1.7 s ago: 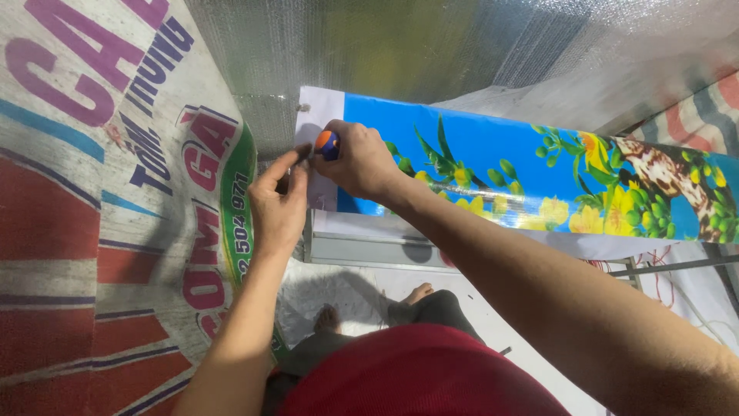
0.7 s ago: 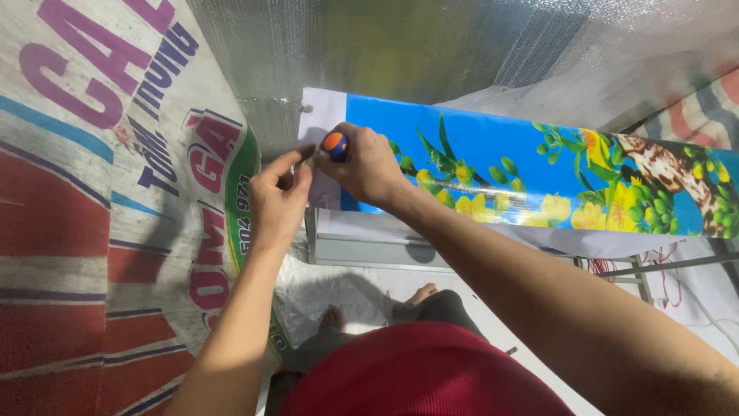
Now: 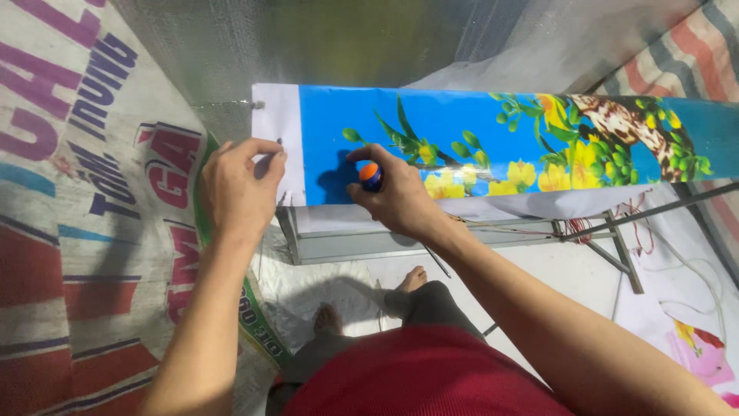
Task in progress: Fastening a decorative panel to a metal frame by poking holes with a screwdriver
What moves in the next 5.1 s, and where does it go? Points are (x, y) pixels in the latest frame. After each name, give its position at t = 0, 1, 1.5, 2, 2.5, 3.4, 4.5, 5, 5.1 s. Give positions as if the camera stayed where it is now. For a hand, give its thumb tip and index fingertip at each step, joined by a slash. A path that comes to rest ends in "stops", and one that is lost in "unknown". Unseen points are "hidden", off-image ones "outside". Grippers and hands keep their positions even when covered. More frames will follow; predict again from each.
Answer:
blue screwdriver with orange cap: (372, 178) (545, 183) (609, 175) (658, 190) (683, 197) outside outside outside outside
long blue floral printed panel sheet: (531, 144) (602, 136) (598, 134) (601, 142) (626, 136) (682, 146) (708, 132) (711, 132) (718, 130)
left hand: (281, 158)/(280, 151) (257, 152)/(255, 152) (576, 152)/(566, 121) (558, 160)/(552, 142) (613, 135)/(605, 123) outside outside outside outside
right hand: (351, 189)/(349, 156) (537, 193)/(547, 136) (593, 178)/(599, 132) (654, 203)/(695, 146) (676, 210)/(697, 146) outside outside outside outside

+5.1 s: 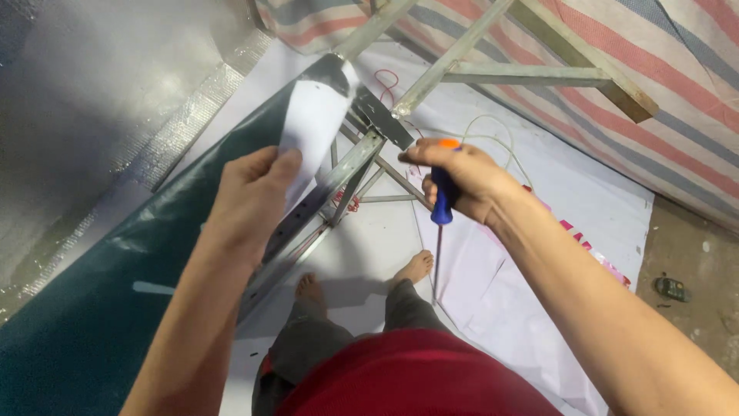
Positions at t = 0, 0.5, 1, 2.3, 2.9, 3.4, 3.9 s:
blue screwdriver with orange cap: (442, 210) (437, 198) (424, 207) (389, 254) (374, 252) (372, 258) (372, 263)
long blue floral printed panel sheet: (167, 266) (174, 282) (195, 272) (198, 260) (171, 300) (148, 293) (143, 293)
left hand: (301, 156)/(316, 169) (317, 178)/(321, 173) (341, 208)/(348, 166) (340, 158)/(330, 150) (286, 205)/(279, 196) (292, 202)/(274, 191) (292, 205)/(283, 189)
right hand: (404, 153)/(409, 149) (413, 129)/(425, 131) (405, 123)/(407, 144) (336, 204)/(344, 217) (333, 197)/(351, 206) (323, 205)/(345, 219) (319, 214)/(333, 219)

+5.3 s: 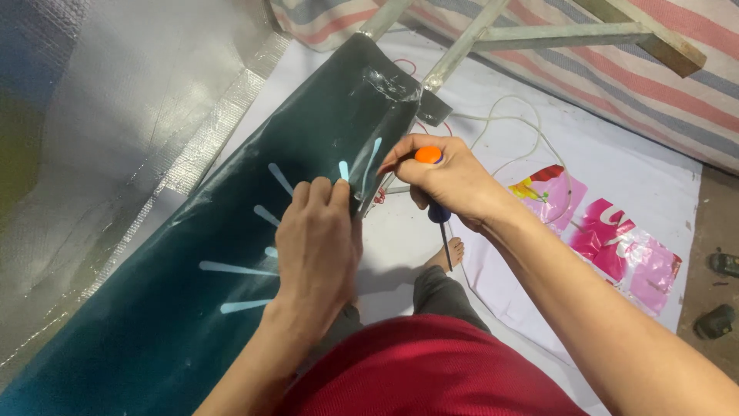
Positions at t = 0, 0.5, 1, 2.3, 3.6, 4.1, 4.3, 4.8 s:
blue screwdriver with orange cap: (439, 211) (437, 231) (423, 237) (422, 237) (422, 237) (424, 235) (434, 222) (404, 133)
long blue floral printed panel sheet: (225, 254) (229, 252) (223, 259) (216, 262) (260, 248) stops
left hand: (353, 206)/(344, 193) (347, 239)/(346, 189) (331, 195)/(328, 180) (334, 165)/(337, 158) (342, 176)/(341, 172) stops
right hand: (403, 174)/(384, 163) (370, 178)/(398, 208) (369, 190)/(382, 197) (369, 190)/(381, 197) (367, 196)/(381, 205) (368, 175)/(389, 194) (373, 163)/(399, 183) (367, 145)/(370, 120)

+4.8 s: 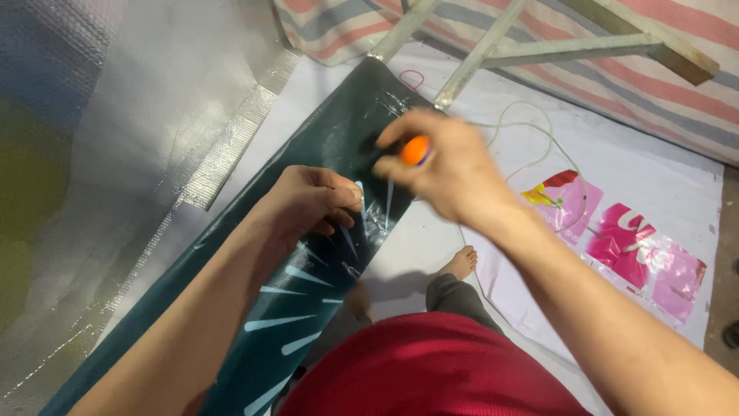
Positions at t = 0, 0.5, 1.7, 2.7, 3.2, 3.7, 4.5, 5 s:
blue screwdriver with orange cap: (418, 153) (393, 165) (389, 170) (394, 173) (451, 208) (444, 239) (434, 214) (434, 208)
long blue floral printed panel sheet: (283, 266) (274, 275) (267, 220) (251, 254) (258, 239) (252, 253) (239, 267) (236, 260)
left hand: (360, 199)/(359, 194) (361, 203)/(363, 195) (358, 203)/(363, 198) (361, 206)/(364, 193) (361, 198)/(362, 190) (359, 200)/(358, 188) (349, 193)/(358, 192) (344, 189)/(348, 185)
right hand: (382, 165)/(384, 141) (362, 191)/(365, 184) (369, 197)/(371, 193) (364, 192)/(366, 187) (412, 213)/(415, 218) (387, 202)/(396, 202) (362, 174)/(364, 180) (358, 171)/(365, 176)

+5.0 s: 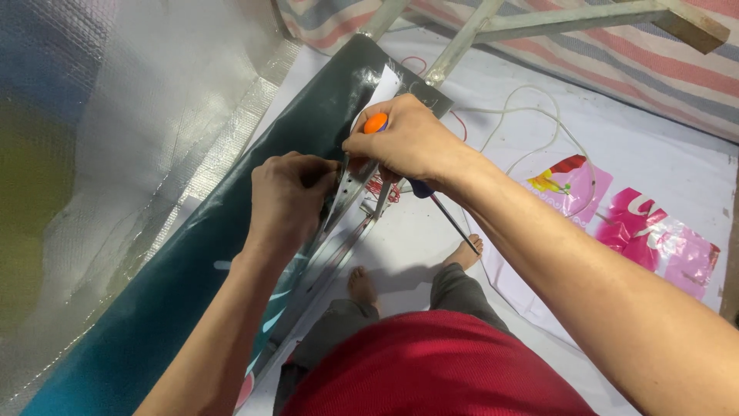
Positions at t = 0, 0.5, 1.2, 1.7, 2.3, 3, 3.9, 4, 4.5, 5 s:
blue screwdriver with orange cap: (421, 187) (422, 187) (442, 204) (426, 235) (410, 233) (401, 234) (401, 230) (403, 177) (431, 178) (374, 155)
long blue floral printed panel sheet: (225, 243) (223, 242) (266, 249) (293, 237) (284, 235) (281, 233) (292, 211) (294, 209) (285, 221) (289, 213)
left hand: (333, 172)/(337, 167) (336, 176)/(339, 167) (341, 184)/(343, 175) (345, 188)/(345, 180) (347, 188)/(348, 178) (346, 181)/(345, 177) (348, 182)/(345, 180) (349, 182)/(345, 179) (351, 185)/(348, 183) (351, 186)/(349, 185)
right hand: (344, 151)/(351, 156) (344, 149)/(351, 154) (381, 168)/(388, 171) (365, 193)/(382, 199) (363, 197)/(371, 193) (359, 195)/(370, 196) (354, 188)/(374, 196) (368, 180)/(393, 189) (358, 179)/(347, 171) (341, 175)/(344, 172)

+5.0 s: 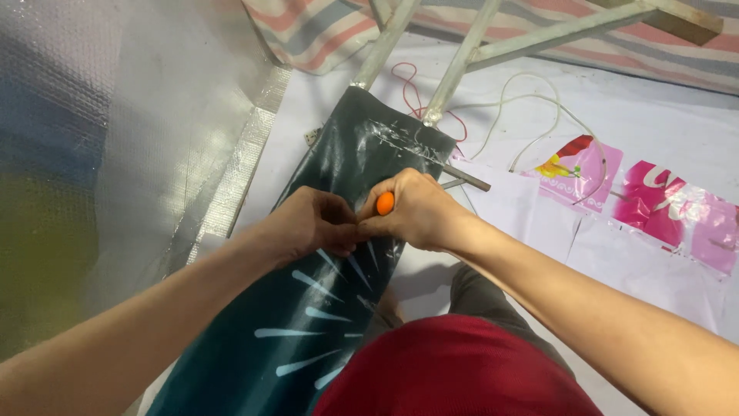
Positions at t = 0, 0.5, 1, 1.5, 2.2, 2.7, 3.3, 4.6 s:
blue screwdriver with orange cap: (386, 205) (385, 205) (387, 211) (421, 209) (441, 206) (445, 230) (441, 221) (439, 232)
long blue floral printed panel sheet: (312, 272) (321, 262) (330, 250) (304, 295) (262, 315) (265, 312) (264, 321) (274, 304)
left hand: (366, 233)/(364, 230) (369, 238)/(366, 235) (330, 219)/(317, 204) (343, 180)/(319, 141) (330, 205)/(284, 179) (330, 205)/(284, 180) (323, 206)/(282, 181) (326, 206)/(288, 182)
right hand: (357, 230)/(358, 225) (354, 226)/(359, 224) (362, 240)/(362, 230) (370, 237)/(376, 236) (378, 239)/(364, 228) (375, 246)/(366, 226) (369, 237)/(365, 226) (361, 243)/(361, 228)

